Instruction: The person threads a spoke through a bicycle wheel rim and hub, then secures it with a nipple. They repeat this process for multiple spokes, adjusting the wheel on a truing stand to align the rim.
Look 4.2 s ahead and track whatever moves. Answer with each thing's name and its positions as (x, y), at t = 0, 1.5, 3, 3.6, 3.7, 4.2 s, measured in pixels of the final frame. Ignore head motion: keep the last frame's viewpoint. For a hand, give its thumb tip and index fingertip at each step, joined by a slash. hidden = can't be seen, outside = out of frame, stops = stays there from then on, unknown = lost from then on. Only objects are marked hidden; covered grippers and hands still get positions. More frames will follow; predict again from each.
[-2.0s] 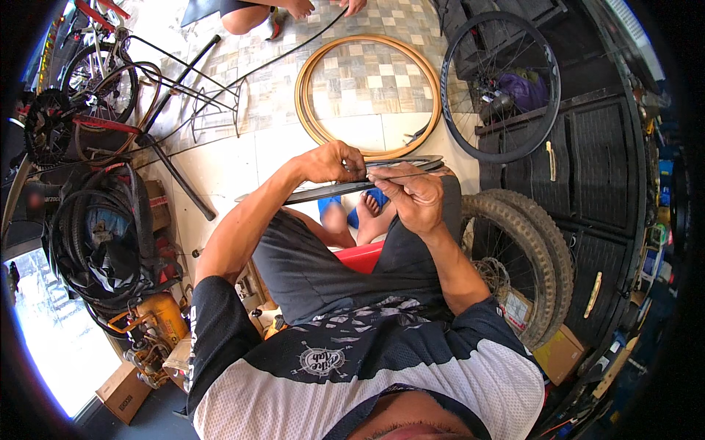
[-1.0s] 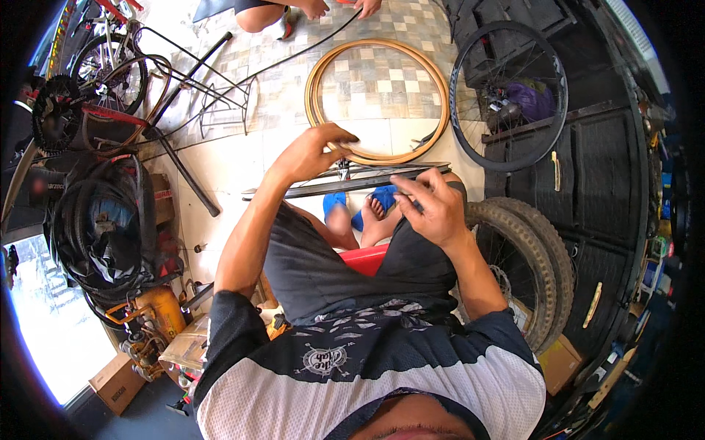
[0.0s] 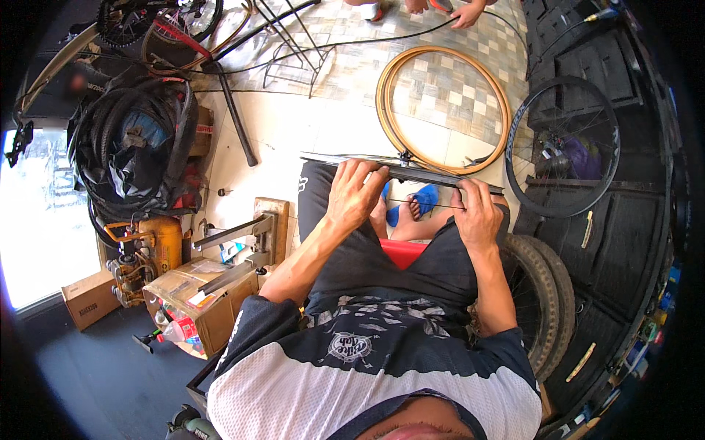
black deep-rim bicycle wheel: (403, 170) (415, 174) (426, 175) stops
thin black spoke: (427, 203) (414, 204) (469, 193) (485, 221) (483, 225) hidden
left hand: (381, 184)/(386, 168) (393, 186)/(408, 174) (395, 177)/(392, 166) (398, 177)/(394, 169) stops
right hand: (456, 191)/(463, 183) (444, 194)/(440, 180) (511, 202)/(498, 194) (473, 214)/(472, 200) (463, 218)/(464, 204) (460, 192)/(457, 181)

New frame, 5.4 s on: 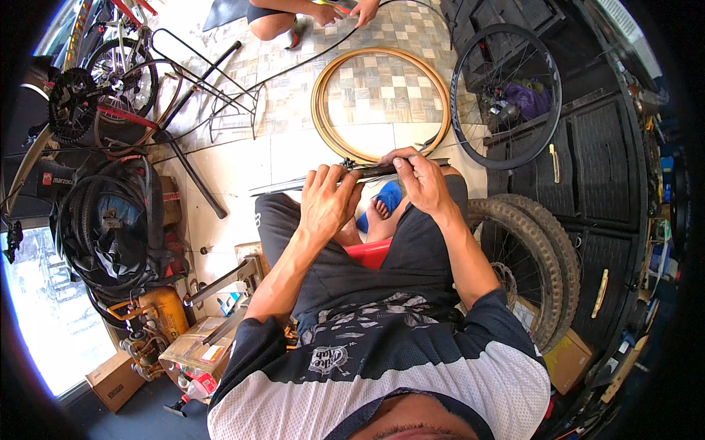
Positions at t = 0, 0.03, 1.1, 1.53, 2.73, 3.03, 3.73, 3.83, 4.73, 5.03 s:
black deep-rim bicycle wheel: (355, 173) (355, 173) (357, 167) (358, 167) (366, 170) (369, 168) (360, 169) (354, 169) (327, 174) (326, 176)
thin black spoke: hidden hidden hidden hidden (426, 95) (433, 96) (348, 132) (343, 136) (351, 146) (359, 150)
left hand: (358, 187)/(356, 174) (358, 187)/(356, 174) (361, 187)/(361, 170) (363, 183)/(361, 169) (361, 177)/(368, 164) (363, 175)/(363, 168) (363, 171)/(355, 159) (358, 172)/(346, 161) (249, 196)/(250, 190) (251, 196)/(252, 192)
right hand: (396, 159)/(388, 159) (396, 160)/(389, 159) (399, 162)/(391, 162) (403, 158)/(395, 155) (389, 141)/(383, 144) (391, 142)/(384, 145) (382, 167)/(383, 159) (383, 165)/(385, 158) (390, 165)/(396, 159) (391, 168)/(397, 160)

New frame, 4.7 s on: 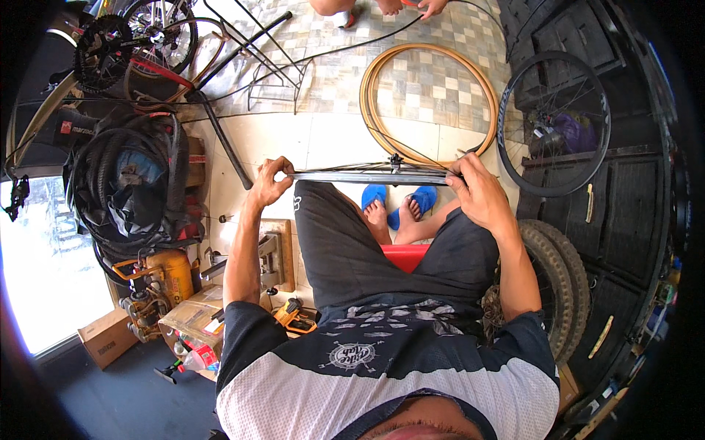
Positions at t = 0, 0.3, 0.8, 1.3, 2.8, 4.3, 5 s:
black deep-rim bicycle wheel: (380, 174) (378, 175) (379, 175) (378, 175) (412, 173) (461, 80) (441, 119)
thin black spoke: (413, 151) (421, 157) (420, 158) (420, 159) (450, 134) hidden hidden
left hand: (289, 179)/(290, 173) (290, 179)/(292, 175) (295, 175)/(292, 172) (295, 174)/(290, 171) (401, 193)/(418, 174) unknown
right hand: (450, 180)/(455, 174) (450, 183)/(457, 176) (450, 181)/(456, 175) (450, 182)/(457, 175) (475, 177)/(470, 166) (602, 169)/(600, 152) (596, 171)/(572, 158)

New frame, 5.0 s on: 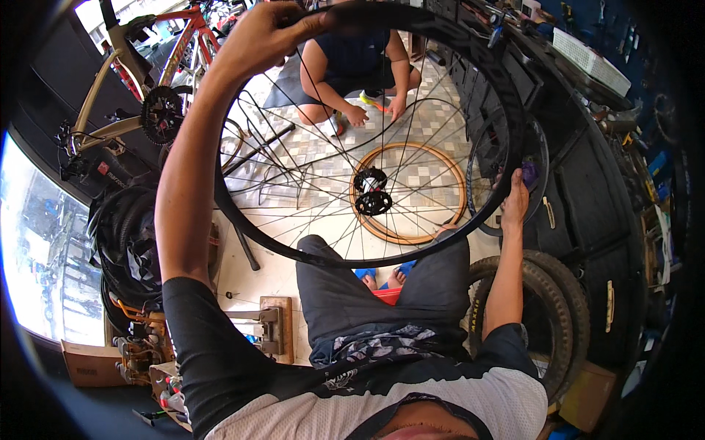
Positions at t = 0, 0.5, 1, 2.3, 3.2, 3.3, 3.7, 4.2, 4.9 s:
black deep-rim bicycle wheel: (370, 154) (378, 167) (370, 168) stops
thin black spoke: hidden hidden hidden (405, 259) (384, 254) (384, 252) (378, 247) (383, 237) hidden
left hand: (326, 22)/(308, 29) (321, 135)/(307, 120) (355, 195)/(350, 189) (354, 188)/(354, 171) (351, 192)/(348, 166) (352, 193)/(352, 166) (349, 196)/(362, 174) (351, 196)/(360, 177) (349, 203)/(359, 178)
right hand: (521, 169)/(503, 174) (537, 148)/(531, 146) (540, 146)/(532, 135) (379, 221)/(373, 207) (361, 207)/(366, 191) (359, 202)/(367, 188) (350, 200)/(368, 186) (395, 286)/(389, 266) (372, 218)/(369, 209)

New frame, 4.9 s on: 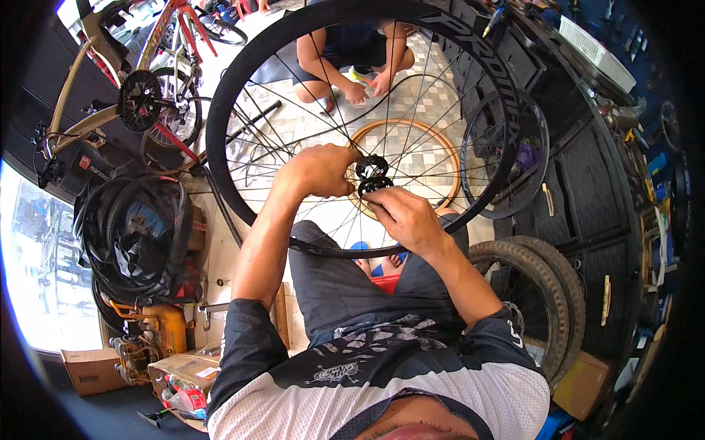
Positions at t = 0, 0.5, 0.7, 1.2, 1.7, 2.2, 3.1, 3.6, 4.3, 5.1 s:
black deep-rim bicycle wheel: (368, 151) (365, 150) (366, 147) (367, 147) (369, 146) (369, 147) (362, 146) (363, 144) (375, 148) (382, 153)
thin black spoke: hidden hidden hidden (311, 175) (327, 176) (333, 177) (337, 150) (316, 117) (393, 91) (385, 93)
left hand: (346, 190)/(356, 163) (347, 190)/(355, 166) (350, 188)/(354, 164) (302, 176)/(309, 162) (341, 169)/(356, 162) (349, 168)/(362, 165) (341, 161)/(345, 158) (345, 164)/(349, 158) (351, 191)/(342, 177) (363, 35)/(363, 32)
right hand: (372, 208)/(370, 198) (367, 187)/(373, 164) (367, 185)/(370, 163) (373, 184)/(374, 168) (375, 189)/(376, 176) (374, 190)/(378, 179) (340, 143)/(338, 129) (281, 103)/(274, 85) (380, 97)/(375, 86) (386, 113)/(386, 83)

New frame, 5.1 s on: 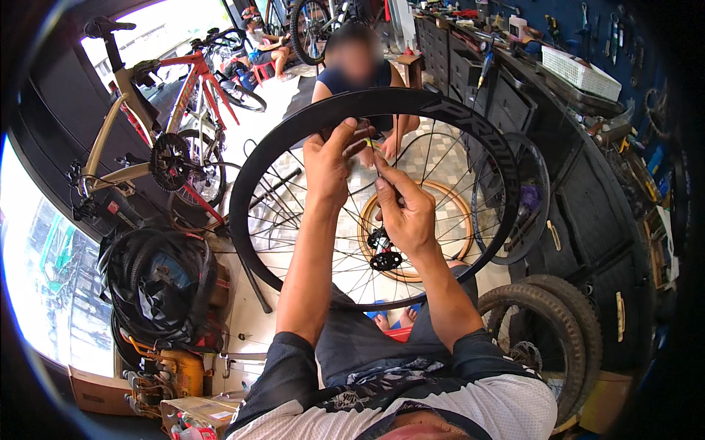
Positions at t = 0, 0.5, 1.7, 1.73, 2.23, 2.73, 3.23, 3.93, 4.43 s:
black deep-rim bicycle wheel: (377, 218) (378, 218) (379, 226) (379, 226) (378, 219) (380, 218) (379, 219) (395, 212) (391, 218)
thin black spoke: (376, 167) (372, 168) (372, 182) (371, 182) (371, 176) (371, 176) (370, 175) (354, 174) hidden
left hand: (352, 121)/(355, 115) (352, 126)/(358, 122) (356, 135)/(366, 134) (357, 134)/(367, 133) (361, 128)/(366, 125) (357, 130)/(368, 126) (359, 130)/(366, 125) (334, 126)/(343, 121) (321, 123)/(330, 118)
right hand: (378, 184)/(376, 159) (376, 184)/(372, 163) (368, 190)/(370, 166) (368, 190)/(370, 165) (369, 184)/(371, 160) (367, 186)/(368, 162) (366, 185)/(366, 161) (354, 185)/(356, 156) (405, 186)/(412, 158)

